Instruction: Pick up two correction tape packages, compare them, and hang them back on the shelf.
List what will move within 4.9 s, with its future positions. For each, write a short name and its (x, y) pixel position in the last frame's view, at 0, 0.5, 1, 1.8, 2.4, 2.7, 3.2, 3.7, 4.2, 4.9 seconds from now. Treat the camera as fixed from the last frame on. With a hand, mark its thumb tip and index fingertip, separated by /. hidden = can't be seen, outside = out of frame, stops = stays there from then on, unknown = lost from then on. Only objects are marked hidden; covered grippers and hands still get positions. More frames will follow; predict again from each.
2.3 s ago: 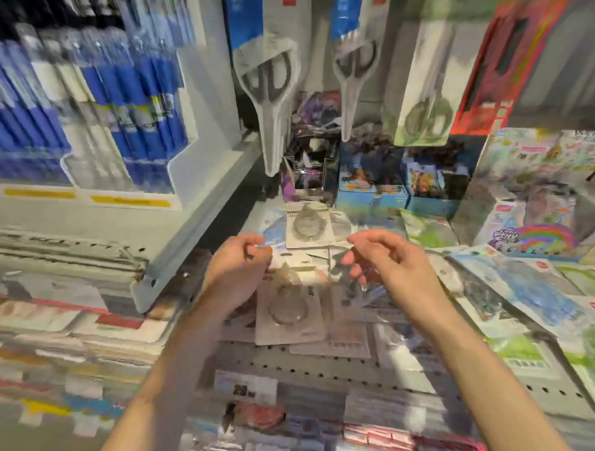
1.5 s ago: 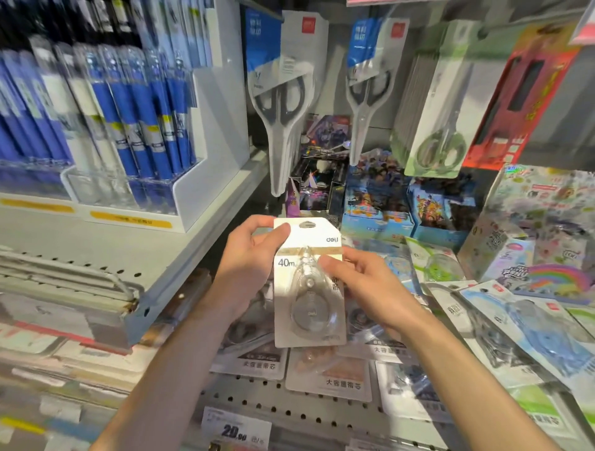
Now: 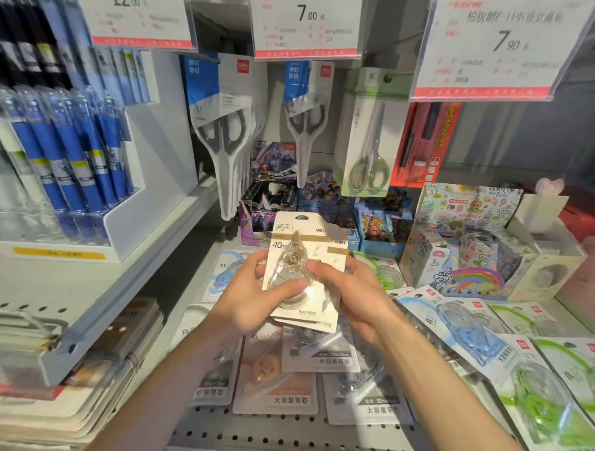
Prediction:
beige 40m correction tape package: (321, 286) (392, 300) outside outside outside outside outside outside outside outside
beige 40m correction tape package: (294, 263) (319, 272) (591, 288) outside outside outside outside outside outside outside
left hand: (306, 284)/(281, 255) (323, 305)/(305, 272) (572, 330)/(510, 273) outside outside outside outside outside outside outside
right hand: (306, 267)/(308, 257) (388, 312)/(395, 281) outside outside outside outside outside outside outside outside

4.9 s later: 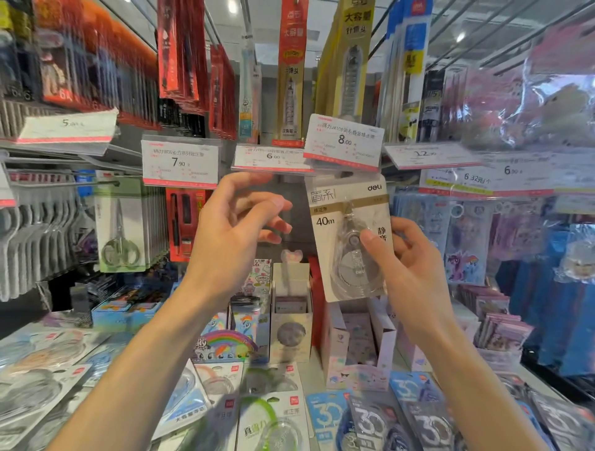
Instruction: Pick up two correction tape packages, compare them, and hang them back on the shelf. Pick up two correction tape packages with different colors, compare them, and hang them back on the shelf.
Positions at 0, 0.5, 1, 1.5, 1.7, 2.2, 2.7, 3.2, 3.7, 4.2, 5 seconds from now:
beige 40m correction tape package: (351, 237) (339, 236) (327, 229) (324, 226) (320, 229) stops
grey correction tape package: (28, 395) (28, 395) (28, 395) (28, 395) (28, 395) (28, 395) (28, 395) (28, 395) (34, 408) (30, 361) (53, 357)
6.00 price tag in plastic holder: (272, 158) (273, 161) (272, 170) stops
left hand: (276, 200)/(273, 181) (274, 205)/(269, 185) (314, 227)/(298, 212) (313, 227)/(304, 214) (295, 249)/(286, 235) (192, 384)/(200, 388) outside outside (25, 373)/(14, 378) outside/(2, 333) outside
right hand: (367, 233)/(370, 223) (350, 225)/(357, 221) (329, 237)/(341, 220) (329, 231)/(335, 232) (355, 260)/(358, 254) (350, 389)/(343, 392) (184, 417)/(174, 420) (49, 373)/(41, 373) (51, 365)/(86, 354) (25, 357)/(53, 347) (48, 345)/(73, 339)

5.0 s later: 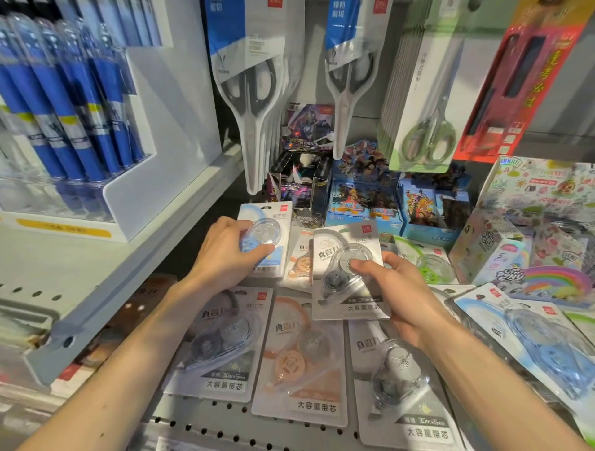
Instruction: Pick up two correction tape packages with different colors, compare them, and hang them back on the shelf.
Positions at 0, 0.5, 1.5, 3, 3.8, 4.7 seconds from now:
grey correction tape package: (348, 271) (368, 293) outside outside outside outside
blue correction tape package: (263, 239) (331, 260) outside outside outside outside
left hand: (272, 243)/(250, 220) (334, 265)/(308, 225) outside unknown
right hand: (349, 259)/(357, 251) (336, 254)/(342, 241) outside outside outside outside

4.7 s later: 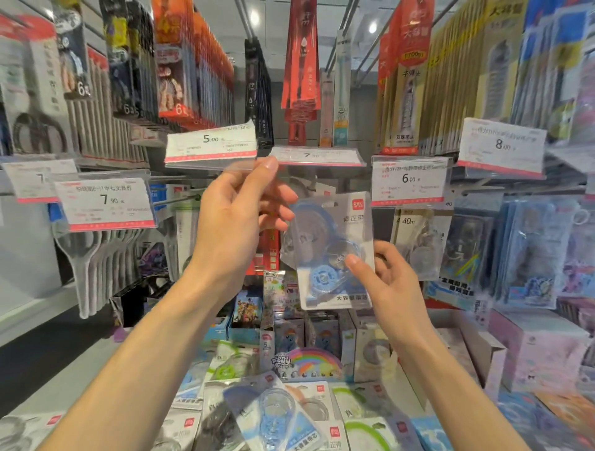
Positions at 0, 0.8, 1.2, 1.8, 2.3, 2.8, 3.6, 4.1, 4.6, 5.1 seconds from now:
blue correction tape package: (334, 251) (318, 236) (306, 237) (316, 232) stops
grey correction tape package: outside outside outside outside outside outside (123, 377) (174, 383) (160, 378) (155, 391)
orange correction tape package: hidden hidden hidden hidden (54, 378) (54, 378) (54, 378) (129, 377) (88, 365) (82, 367)
7.90 price tag in plastic holder: (316, 156) (315, 170) stops
left hand: (272, 162)/(278, 173) (278, 184)/(278, 186) (280, 199)/(282, 198) (163, 327)/(163, 319) (1, 389)/(1, 390) outside/(14, 434) (93, 373)/(99, 346) (149, 376)/(146, 357) (114, 371)/(118, 341) (95, 356)/(109, 315)
right hand: (348, 256)/(353, 248) (326, 228)/(335, 225) (330, 240)/(329, 245) (310, 355)/(303, 362) (135, 398)/(123, 406) outside/(67, 444) (130, 371)/(144, 361) (180, 373)/(191, 364) (150, 360)/(188, 354) (131, 369)/(161, 345)

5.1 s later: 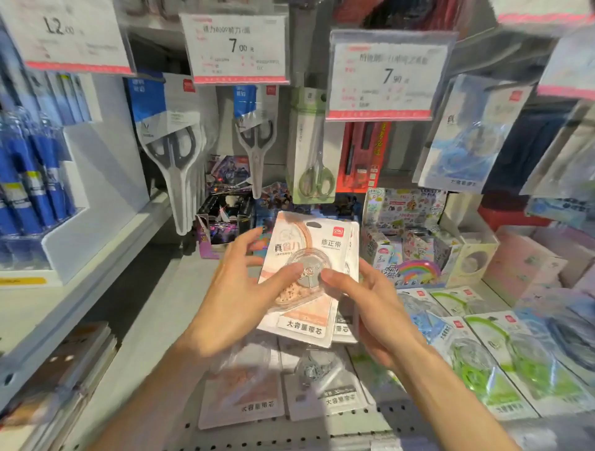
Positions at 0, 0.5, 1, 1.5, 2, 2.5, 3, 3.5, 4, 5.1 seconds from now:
grey correction tape package: (348, 298) (558, 268) (588, 223) (567, 148) (531, 145) (489, 169) hidden hidden hidden hidden
orange correction tape package: (305, 277) (524, 252) (547, 177) (589, 144) (578, 143) (536, 159) (537, 175) (547, 161) (539, 137) (458, 145)
left hand: (302, 267)/(270, 229) (488, 247)/(463, 225) (520, 174)/(497, 154) (570, 146)/(522, 116) (571, 143)/(517, 110) (535, 161)/(498, 131) (521, 167)/(507, 137) outside outside (554, 101)/(551, 101)
right hand: (321, 279)/(321, 258) (563, 278)/(518, 238) outside/(587, 208) (570, 151)/(570, 134) (534, 128)/(535, 126) (512, 153)/(504, 149) (541, 174)/(538, 165) (549, 151)/(564, 133) (552, 121)/(556, 106) (505, 170)/(496, 165)

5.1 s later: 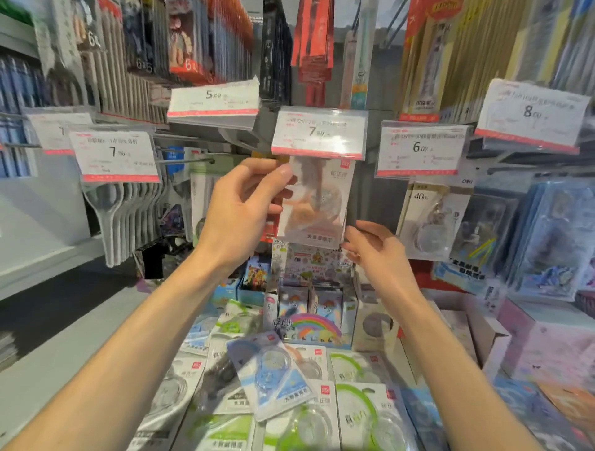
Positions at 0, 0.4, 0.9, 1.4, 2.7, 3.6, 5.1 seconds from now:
orange correction tape package: (81, 389) (81, 389) (81, 389) (68, 392) (109, 308) (146, 318) (262, 212)
blue correction tape package: (270, 374) (270, 374) (270, 374) (270, 374) (248, 366) (233, 344) (359, 241)
left hand: (283, 169)/(287, 168) (217, 267)/(224, 267) (96, 306)/(100, 309) (90, 394)/(107, 368) (120, 306)/(127, 297) (162, 313)/(167, 302) (260, 214)/(252, 186)
right hand: (348, 228)/(354, 223) (369, 310)/(364, 309) (229, 342)/(221, 342) (154, 344)/(146, 342) (189, 309)/(193, 306) (191, 314)/(211, 304) (372, 236)/(381, 215)

